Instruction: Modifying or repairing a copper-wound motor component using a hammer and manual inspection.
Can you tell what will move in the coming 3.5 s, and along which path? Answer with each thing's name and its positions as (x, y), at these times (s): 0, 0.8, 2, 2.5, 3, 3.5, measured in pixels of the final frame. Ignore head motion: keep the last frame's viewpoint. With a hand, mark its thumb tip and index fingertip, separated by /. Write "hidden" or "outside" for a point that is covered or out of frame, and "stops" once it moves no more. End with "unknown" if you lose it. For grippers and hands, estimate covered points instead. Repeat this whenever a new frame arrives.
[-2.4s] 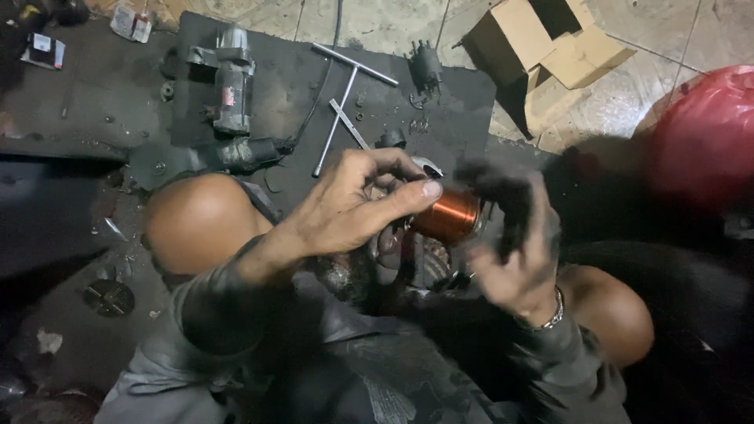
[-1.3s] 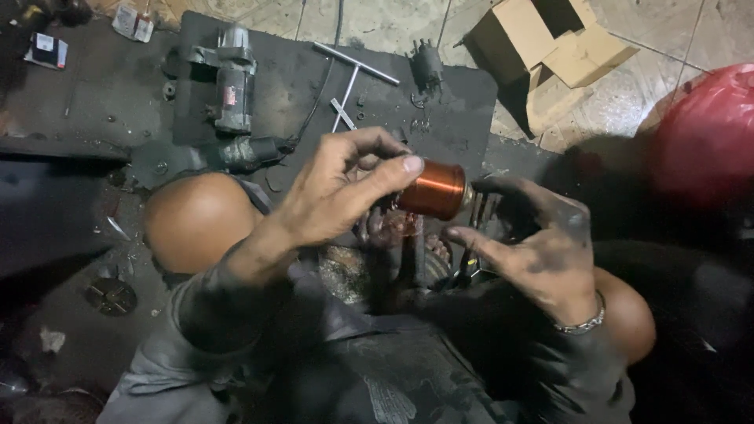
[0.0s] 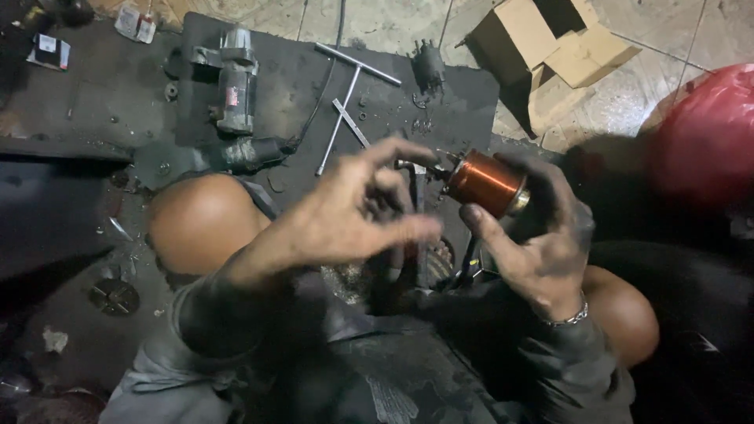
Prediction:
copper-wound solenoid coil: (485, 184) (506, 184) (482, 190) (482, 200) (465, 213) (436, 226)
left hand: (430, 234)/(434, 161) (380, 152)/(388, 140) (434, 228)/(434, 241) (450, 233)/(402, 253) (438, 236)/(383, 257) (405, 185)/(351, 215)
right hand: (471, 211)/(512, 162) (492, 211)/(531, 166) (477, 214)/(507, 176) (485, 217)/(518, 177) (465, 218)/(476, 206) (439, 242)/(459, 209)

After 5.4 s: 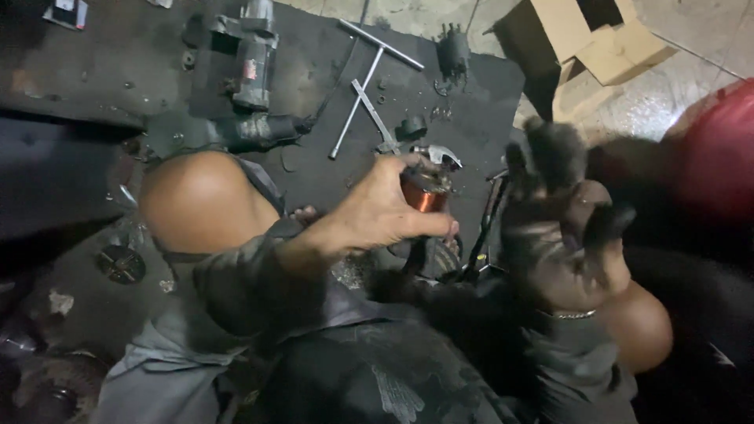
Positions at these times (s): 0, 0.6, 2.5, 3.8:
copper-wound solenoid coil: (424, 191) (435, 213) (422, 183) (365, 210)
left hand: (455, 229)/(445, 195) (464, 247)/(462, 223) (453, 211)/(440, 169) (403, 230)/(397, 197)
right hand: (622, 216)/(567, 236) (592, 203)/(598, 230) (523, 204)/(531, 179) (477, 161)/(515, 178)

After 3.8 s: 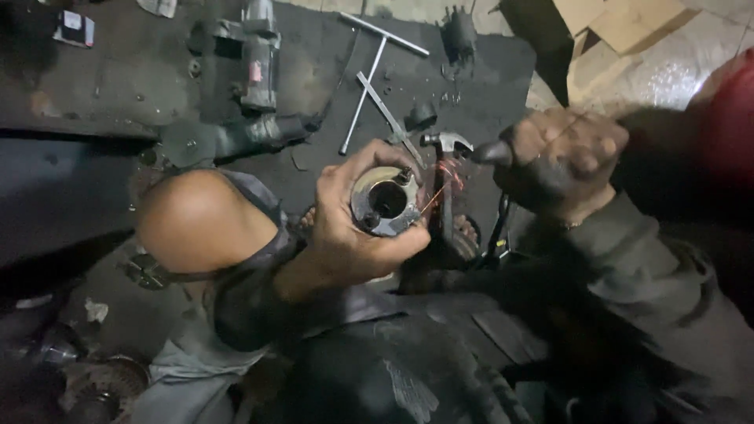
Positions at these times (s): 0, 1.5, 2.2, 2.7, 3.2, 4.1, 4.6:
copper-wound solenoid coil: (385, 203) (245, 108) (338, 120) (365, 151) (396, 169) (343, 155) (327, 137)
tangle of loose copper wire: (449, 177) (410, 186) (428, 149) stops
left hand: (426, 220)/(417, 187) (225, 81)/(249, 33) (378, 136)/(371, 83) (388, 168)/(403, 133) (407, 203)/(433, 134) (386, 160)/(380, 142) (352, 157)/(334, 126)
right hand: (495, 143)/(536, 157) (447, 183)/(424, 170) (482, 237)/(434, 183) (532, 242)/(514, 126) (471, 200)/(474, 169) (484, 138)/(486, 125) (462, 165)/(473, 162)

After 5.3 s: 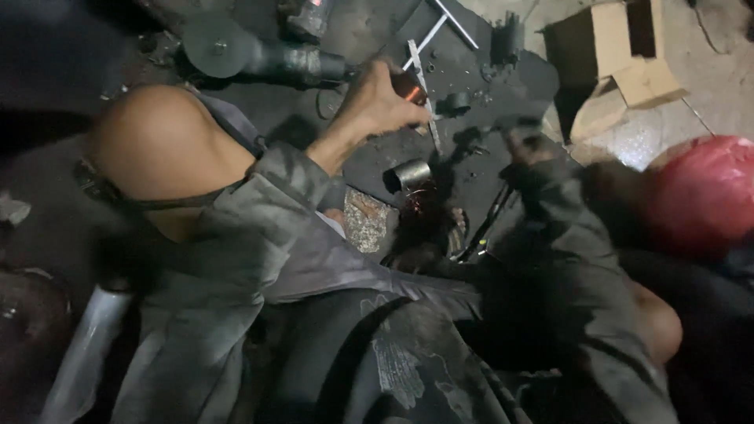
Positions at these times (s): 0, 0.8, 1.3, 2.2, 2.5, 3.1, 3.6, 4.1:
copper-wound solenoid coil: (406, 90) (412, 165) (417, 111) (396, 87) (406, 91) (410, 102) (409, 105) (415, 115)
claw hammer: (501, 139) (557, 117) (597, 132) (484, 99) (486, 105) (484, 101) (473, 110) (479, 118)
hollow metal sleeve: (409, 177) (432, 157) (436, 132) (448, 66) stops
left hand: (428, 118)/(397, 77) (418, 177)/(408, 149) (420, 114)/(412, 102) (398, 106)/(381, 57) (410, 110)/(404, 80) (387, 109)/(401, 82) (388, 107)/(402, 85) (392, 108)/(398, 98)
right hand: (507, 131)/(534, 136) (540, 132)/(569, 120) (560, 163)/(604, 153) (473, 128)/(487, 105) (477, 134)/(488, 113) (475, 131)/(483, 111) (471, 137)/(485, 111) (469, 136)/(472, 118)

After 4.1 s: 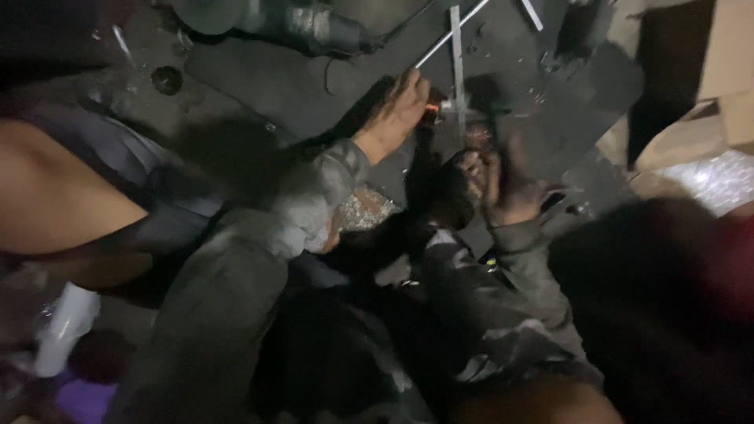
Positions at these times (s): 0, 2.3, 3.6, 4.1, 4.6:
copper-wound solenoid coil: (431, 108) (426, 97) (436, 81) (431, 87) (423, 90)
claw hammer: (501, 141) (472, 127) (523, 114) (511, 125) (476, 121)
left hand: (404, 94)/(415, 83) (403, 96)/(424, 62) (412, 86)/(431, 57) (405, 86)/(428, 60) (405, 89)/(424, 65)
right hand: (486, 156)/(495, 133) (466, 162)/(486, 125) (510, 157)/(521, 140) (489, 155)/(496, 142) (469, 164)/(486, 132)

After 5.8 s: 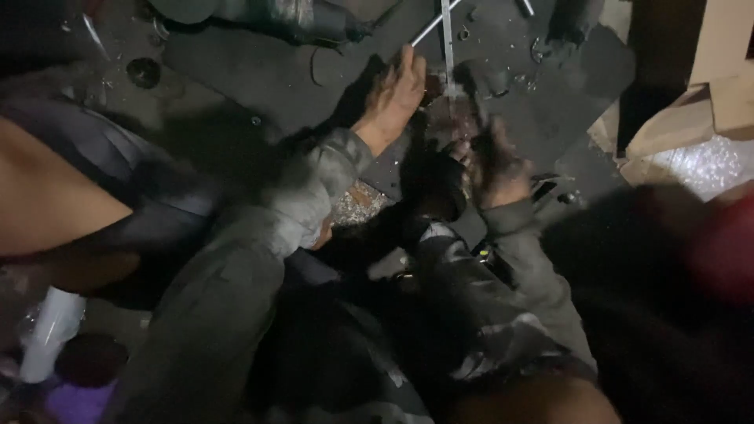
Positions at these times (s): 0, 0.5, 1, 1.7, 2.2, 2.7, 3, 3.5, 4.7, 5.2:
copper-wound solenoid coil: (430, 86) (429, 71) (428, 91) (438, 76) (445, 100) (445, 78) (433, 74) (441, 81) (445, 89) (447, 88)
claw hammer: (479, 120) (537, 97) (477, 123) (496, 129) (502, 141) (517, 125) (546, 112) (530, 121) (505, 130) (539, 114)
left hand: (411, 75)/(424, 56) (398, 80)/(420, 43) (409, 82)/(424, 67) (412, 80)/(432, 49) (424, 94)/(433, 75) (424, 78)/(437, 46) (420, 96)/(428, 56) (433, 113)/(429, 73) (425, 112)/(439, 70) (424, 111)/(436, 73)
right hand: (481, 150)/(493, 119) (528, 149)/(541, 116) (483, 153)/(494, 128) (485, 156)/(503, 130) (511, 155)/(480, 146) (494, 157)/(510, 143) (516, 152)/(549, 132) (516, 164)/(515, 161) (494, 164)/(515, 142) (503, 158)/(519, 143)

